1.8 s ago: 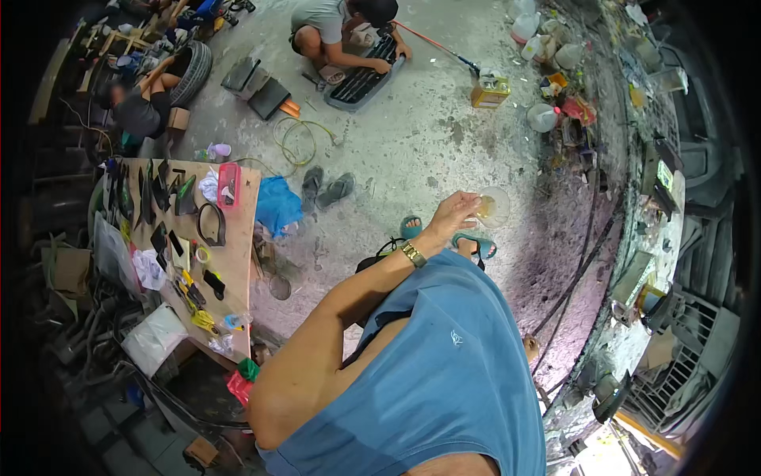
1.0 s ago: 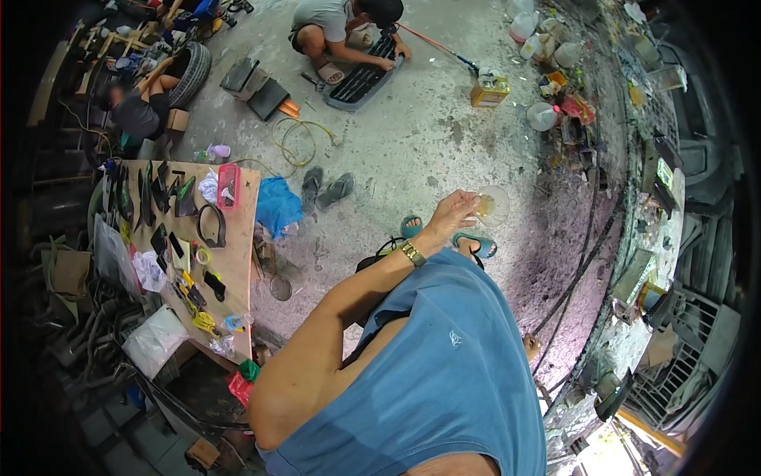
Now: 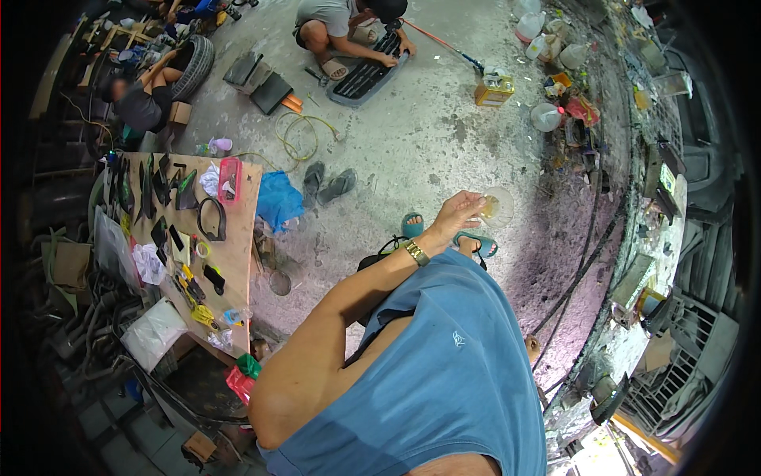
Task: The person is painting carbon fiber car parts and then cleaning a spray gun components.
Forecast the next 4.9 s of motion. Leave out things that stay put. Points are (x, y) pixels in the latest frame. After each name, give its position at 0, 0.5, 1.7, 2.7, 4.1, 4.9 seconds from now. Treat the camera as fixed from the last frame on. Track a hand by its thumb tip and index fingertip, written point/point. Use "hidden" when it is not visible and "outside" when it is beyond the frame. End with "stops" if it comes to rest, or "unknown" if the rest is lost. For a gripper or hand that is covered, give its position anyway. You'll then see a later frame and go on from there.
clear plastic resin cup: (495, 207) (495, 210) (489, 215) (618, 253) (612, 251) (618, 255)
small orange-bristled paintbrush: hidden hidden (503, 346) (579, 332) (619, 321) (626, 316)
left hand: (483, 200)/(484, 201) (482, 203)/(483, 203) (477, 203)/(482, 204) (628, 239)/(619, 243) (631, 246)/(616, 241) (636, 254)/(620, 246)
right hand: (530, 336)/(530, 334) (529, 334)/(528, 333) (510, 343)/(505, 343) (575, 344)/(574, 340) (614, 326)/(615, 323) (621, 316)/(623, 315)

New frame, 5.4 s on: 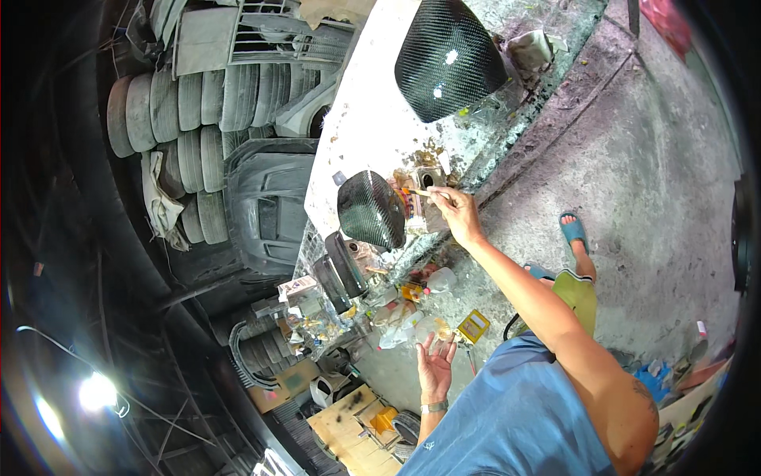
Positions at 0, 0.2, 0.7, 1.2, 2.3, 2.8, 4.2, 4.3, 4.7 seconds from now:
clear plastic resin cup: (435, 331) (435, 332) (436, 335) (436, 333) (438, 336) (442, 329) (446, 321) (443, 318) (427, 315)
small orange-bristled paintbrush: (424, 193) (420, 217) (420, 184) (416, 225) (414, 158) (422, 232) (405, 236) (418, 269) (414, 344)
left hand: (417, 346)/(433, 334) (417, 346)/(434, 334) (417, 349)/(433, 336) (416, 348)/(432, 336) (418, 352)/(434, 340) (423, 345)/(438, 332) (434, 338)/(446, 322) (431, 333)/(441, 317) (423, 330)/(422, 314)
right hand: (432, 195)/(428, 189) (427, 223)/(421, 217) (433, 174)/(427, 177) (433, 214)/(424, 215) (425, 155)/(419, 153) (433, 227)/(429, 226) (412, 239)/(413, 233) (423, 268)/(422, 263) (422, 348)/(416, 346)

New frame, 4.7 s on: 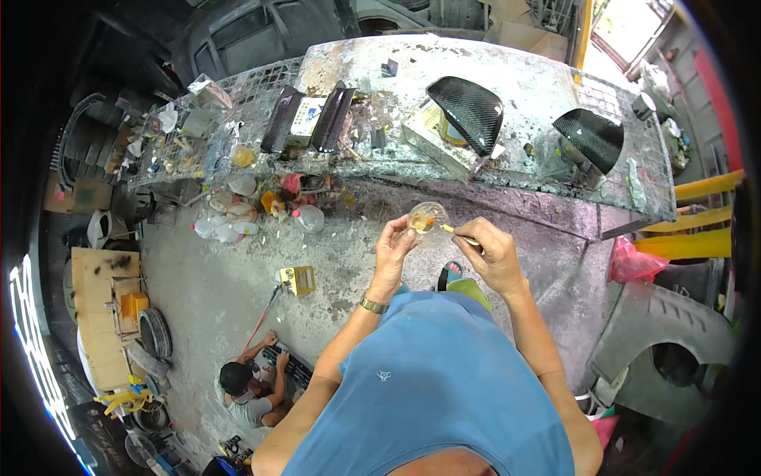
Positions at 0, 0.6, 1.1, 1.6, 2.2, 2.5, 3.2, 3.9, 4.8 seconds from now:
clear plastic resin cup: (426, 221) (459, 206) (451, 204) (439, 214) (445, 209) (447, 213) (447, 213) (449, 216) (453, 226)
small orange-bristled paintbrush: (453, 232) (497, 195) (510, 116) (511, 125) (514, 107) (512, 125) (519, 95) (513, 115) (508, 153)
left hand: (412, 231)/(410, 217) (440, 212)/(444, 205) (436, 210)/(438, 206) (427, 217)/(427, 215) (431, 211)/(433, 213) (434, 214)/(434, 216) (434, 216)/(433, 216) (435, 217)/(436, 218) (437, 232)/(441, 229)
right hand: (456, 242)/(460, 234) (511, 184)/(511, 188) (517, 110)/(516, 116) (509, 129)/(513, 127) (517, 105)/(518, 107) (509, 131)/(513, 128) (520, 95)/(521, 96) (516, 123)/(518, 121) (511, 164)/(515, 156)

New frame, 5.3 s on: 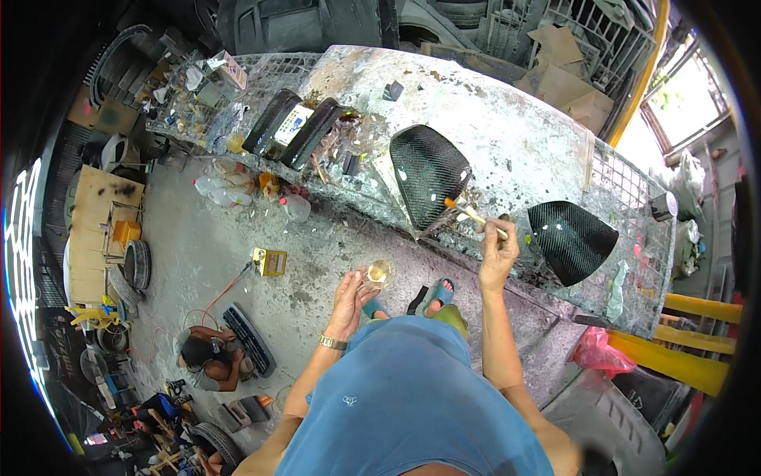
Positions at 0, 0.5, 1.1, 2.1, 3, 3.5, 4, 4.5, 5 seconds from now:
clear plastic resin cup: (378, 274) (391, 264) (400, 261) (381, 269) (381, 272) stops
small orange-bristled paintbrush: (474, 217) (441, 267) (447, 255) (457, 220) (483, 201) (455, 223) (464, 203) (449, 230) (459, 215)
left hand: (357, 274)/(367, 271) (373, 270)/(374, 260) (380, 266)/(388, 258) (361, 266)/(367, 262) (363, 270)/(370, 267) (364, 269)/(370, 267) (364, 274)/(369, 271) stops
right hand: (487, 224)/(485, 224) (455, 271)/(455, 268) (469, 249)/(466, 253) (453, 233)/(460, 228) (485, 209)/(484, 208) (460, 230)/(457, 229) (475, 209)/(470, 211) (462, 233)/(457, 235) (465, 223)/(460, 223)

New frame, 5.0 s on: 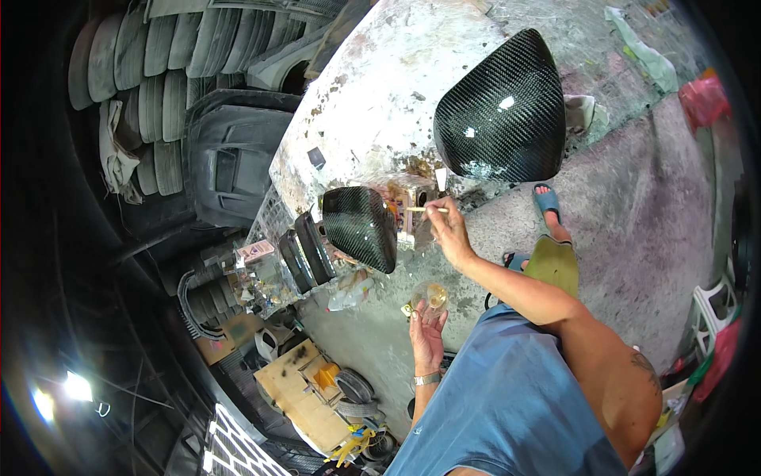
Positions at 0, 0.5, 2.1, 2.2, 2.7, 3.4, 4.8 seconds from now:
clear plastic resin cup: (430, 297) (429, 301) (428, 318) (433, 317) (467, 282) (481, 236) (543, 263)
small orange-bristled paintbrush: (419, 209) (419, 206) (438, 232) (452, 237) (576, 211) (639, 116) (571, 99)
left hand: (414, 314)/(425, 301) (409, 316)/(421, 303) (413, 328)/(422, 316) (417, 325)/(426, 314) (452, 290)/(460, 286) (461, 247)/(472, 236) (530, 285)/(536, 270)
right hand: (429, 209)/(429, 210) (427, 200)/(427, 203) (453, 233)/(454, 230) (470, 237)/(470, 235) (596, 220)/(590, 215) (663, 130)/(654, 128) (594, 108)/(581, 101)

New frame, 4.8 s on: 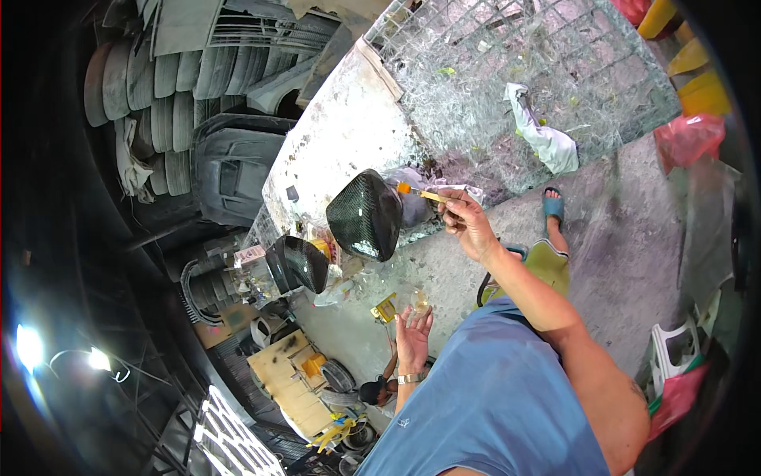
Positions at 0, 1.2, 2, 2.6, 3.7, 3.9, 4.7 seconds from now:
clear plastic resin cup: (415, 302) (426, 295) (417, 292) (414, 296) (420, 297) (422, 295) (431, 292)
small orange-bristled paintbrush: (429, 195) (421, 238) (430, 244) (436, 238) (424, 209) (422, 201) (417, 191)
left hand: (396, 316)/(412, 306) (409, 303)/(426, 293) (396, 301)/(413, 291) (394, 302)/(411, 293) (400, 306)/(417, 297) (403, 304)/(419, 296) (413, 302)/(430, 293)
right hand: (449, 202)/(443, 194) (436, 242)/(428, 236) (445, 251)/(438, 243) (445, 252)/(443, 239) (432, 207)/(426, 205) (429, 198)/(425, 196) (423, 197)/(412, 188)

